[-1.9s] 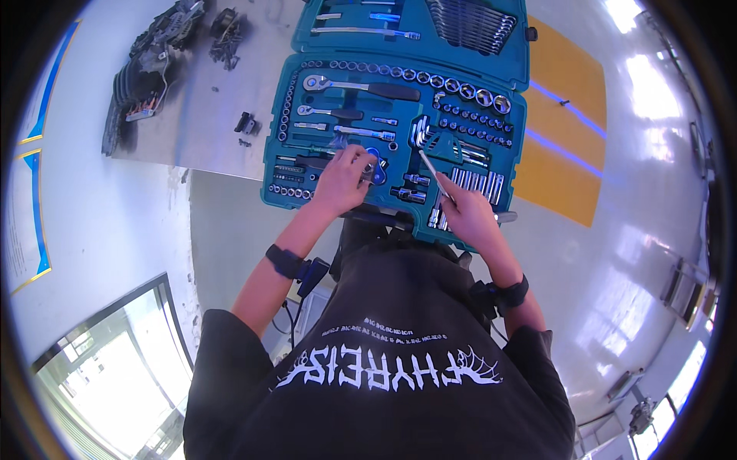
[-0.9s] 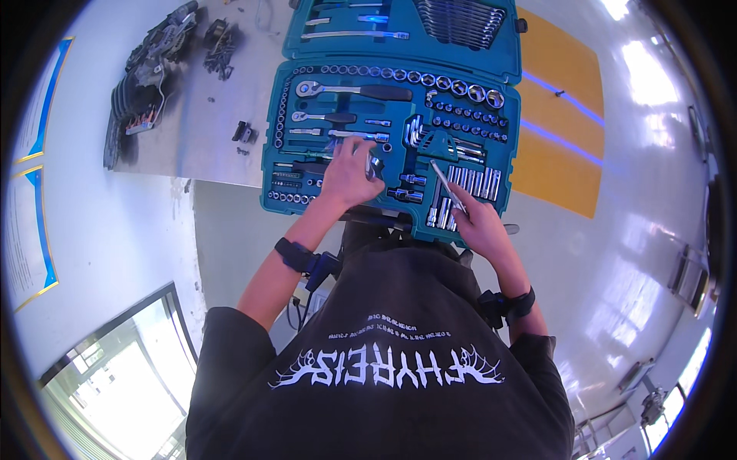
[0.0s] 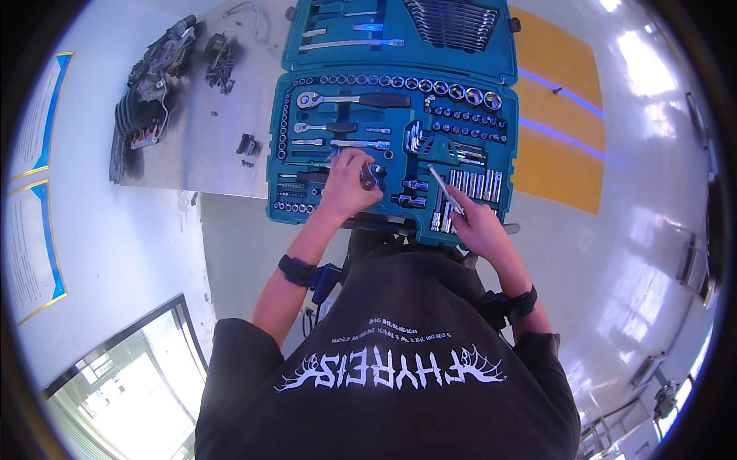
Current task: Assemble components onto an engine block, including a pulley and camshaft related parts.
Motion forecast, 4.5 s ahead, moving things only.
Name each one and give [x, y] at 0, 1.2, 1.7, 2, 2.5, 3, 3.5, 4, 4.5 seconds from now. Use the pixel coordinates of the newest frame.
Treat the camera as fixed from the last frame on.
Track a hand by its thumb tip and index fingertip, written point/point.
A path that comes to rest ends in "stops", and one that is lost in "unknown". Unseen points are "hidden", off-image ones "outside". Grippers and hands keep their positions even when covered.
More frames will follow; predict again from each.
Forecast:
medium ratchet with long extension bar: [472, 223] [477, 226] [461, 195] [445, 164] [426, 168] stops
small chrome universal joint: hidden hidden hidden hidden hidden [350, 168] [385, 144] [391, 148] [393, 148]
left hand: [373, 184]/[370, 157] [383, 185]/[374, 160] [382, 186]/[371, 160] [382, 191]/[372, 163] [380, 190]/[373, 166] [352, 170]/[348, 154] [384, 149]/[383, 137] [382, 149]/[385, 144] [388, 150]/[389, 143]
right hand: [456, 212]/[452, 185] [457, 215]/[451, 187] [433, 183]/[430, 143] [417, 167]/[415, 136] [426, 133]/[424, 125] [437, 92]/[433, 89] [400, 145]/[397, 134] stops

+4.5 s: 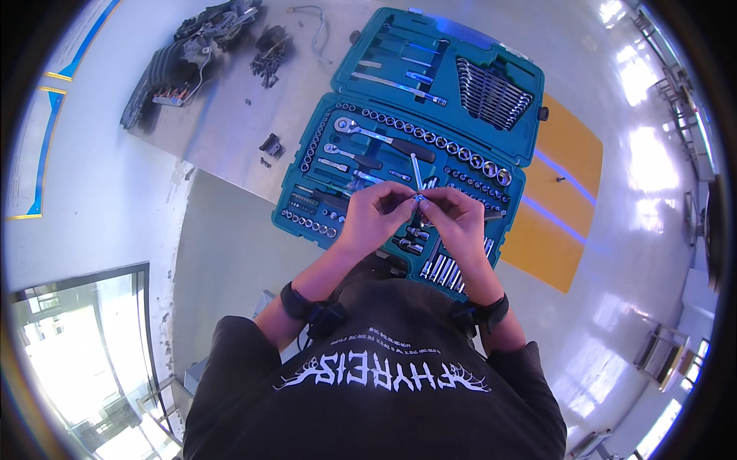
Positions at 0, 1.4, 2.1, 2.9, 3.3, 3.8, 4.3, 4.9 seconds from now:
small chrome universal joint: [417, 198] [416, 197] [417, 200] [409, 199] [405, 203] [403, 209] [382, 227] [328, 234]
left hand: [413, 199]/[414, 192] [410, 199]/[414, 188] [412, 193]/[414, 193] [405, 202]/[409, 187] [405, 206]/[405, 192] [402, 209]/[398, 199] [375, 224]/[378, 216] [322, 236]/[328, 233]
right hand: [424, 198]/[421, 190] [424, 200]/[426, 194] [427, 203]/[421, 190] [417, 200]/[416, 192] [415, 201]/[417, 198] [410, 209]/[415, 204] [387, 228]/[387, 219] [368, 174]/[367, 170]

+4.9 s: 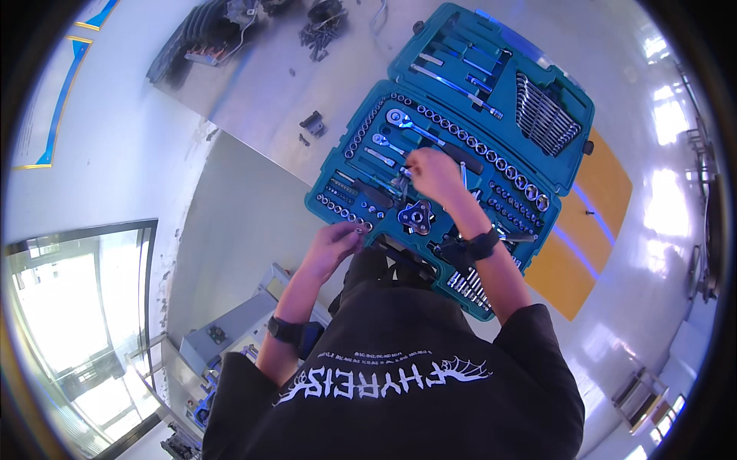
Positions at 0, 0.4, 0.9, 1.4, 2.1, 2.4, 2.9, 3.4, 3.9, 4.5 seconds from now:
short chrome extension bar: [445, 181] [445, 181] [445, 181] hidden hidden hidden [435, 174] [412, 203] [391, 216] [346, 207]
small chrome universal joint: [364, 228] [365, 224] [374, 218] [376, 214] [366, 210] [366, 212] [383, 202] [396, 206] [382, 219] [351, 202]
left hand: [359, 230]/[364, 227] [365, 223]/[370, 223] [379, 223]/[371, 214] [372, 209]/[386, 211] [360, 193]/[375, 205] [362, 195]/[376, 208] [378, 191]/[389, 201] [392, 197]/[395, 211] [381, 203]/[383, 222] [344, 207]/[348, 207]
right hand: [413, 173]/[413, 169] [454, 188]/[454, 179] [453, 187]/[452, 173] [454, 183]/[445, 172] [457, 180]/[441, 171] [457, 182]/[447, 177] [437, 179]/[436, 177] [417, 202]/[418, 202] [401, 212]/[401, 209] [395, 144]/[394, 141]

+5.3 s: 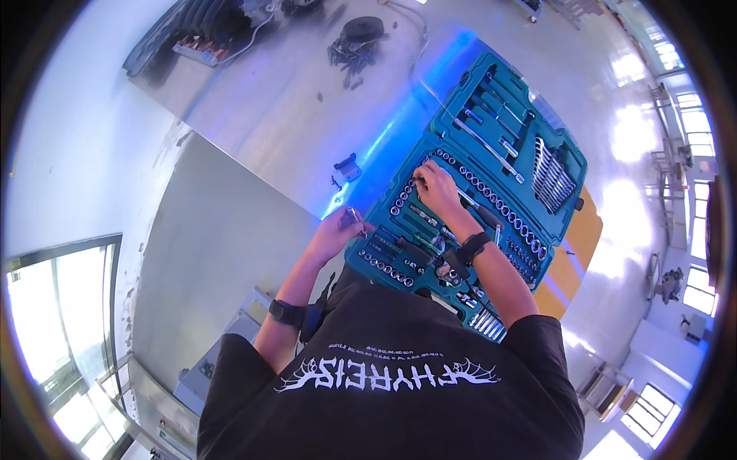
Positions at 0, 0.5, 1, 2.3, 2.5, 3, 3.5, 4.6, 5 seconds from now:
short chrome extension bar: [352, 214] [356, 200] [356, 190] [356, 191] [359, 186] [370, 200] [382, 214] [384, 242] [385, 214]
small chrome universal joint: [362, 228] [365, 215] [382, 200] [386, 198] [388, 197] [398, 197] [403, 211] [400, 241] [380, 197]
small chrome socket: [413, 181] [412, 183] [403, 203] [403, 205] [398, 208] [413, 205] [417, 216] [410, 241] [378, 183]
left hand: [360, 222]/[361, 215] [365, 207]/[366, 203] [367, 189]/[368, 183] [378, 191]/[370, 184] [379, 186]/[373, 182] [394, 195]/[389, 184] [401, 209]/[399, 204] [397, 239]/[396, 244] [386, 197]/[389, 193]
right hand: [419, 178]/[418, 175] [417, 180]/[418, 179] [412, 201]/[406, 190] [400, 205]/[405, 198] [396, 207]/[401, 200] [408, 203]/[414, 197] [419, 214]/[419, 205] [422, 232]/[420, 227] [445, 215]/[446, 199]

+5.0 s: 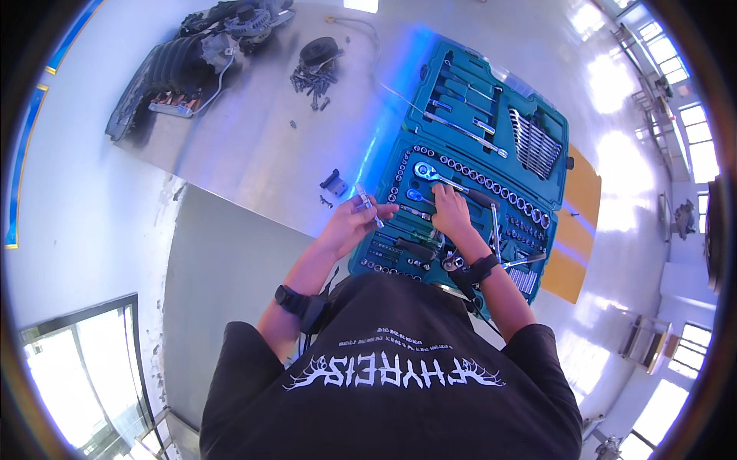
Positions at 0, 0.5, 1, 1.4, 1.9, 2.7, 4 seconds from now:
small ratchet with black grip: [438, 205] [429, 220] [395, 335] [414, 435] outside outside outside
short chrome extension bar: [377, 220] [362, 206] [362, 313] [393, 414] outside outside outside
small chrome universal joint: [368, 205] [347, 195] [339, 302] [370, 415] outside outside outside
small chrome socket: [360, 191] [336, 186] [320, 295] [354, 417] outside outside outside
left hand: [374, 203]/[376, 199] [351, 193]/[355, 189] [345, 303]/[343, 292] [381, 417]/[373, 407] outside outside outside
right hand: [439, 209]/[436, 193] [412, 204]/[407, 206] [382, 329]/[390, 313] [411, 415]/[405, 404] outside outside outside

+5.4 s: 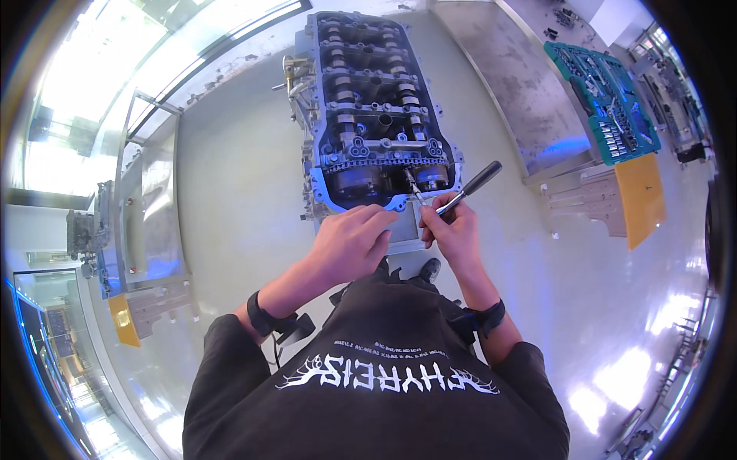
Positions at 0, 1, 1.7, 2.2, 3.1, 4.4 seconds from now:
small ratchet with black grip: [463, 193] [458, 199] [462, 206] [452, 203] [458, 182] [441, 153]
left hand: [383, 235]/[393, 215] [402, 221]/[422, 191] [404, 221]/[419, 192] [407, 218]/[422, 189] [396, 202]/[406, 181] [407, 194]/[407, 184]
right hand: [424, 205]/[431, 205] [422, 209]/[427, 208] [425, 215]/[430, 210] [423, 216]/[430, 208] [429, 195]/[431, 194] [434, 178]/[434, 172]

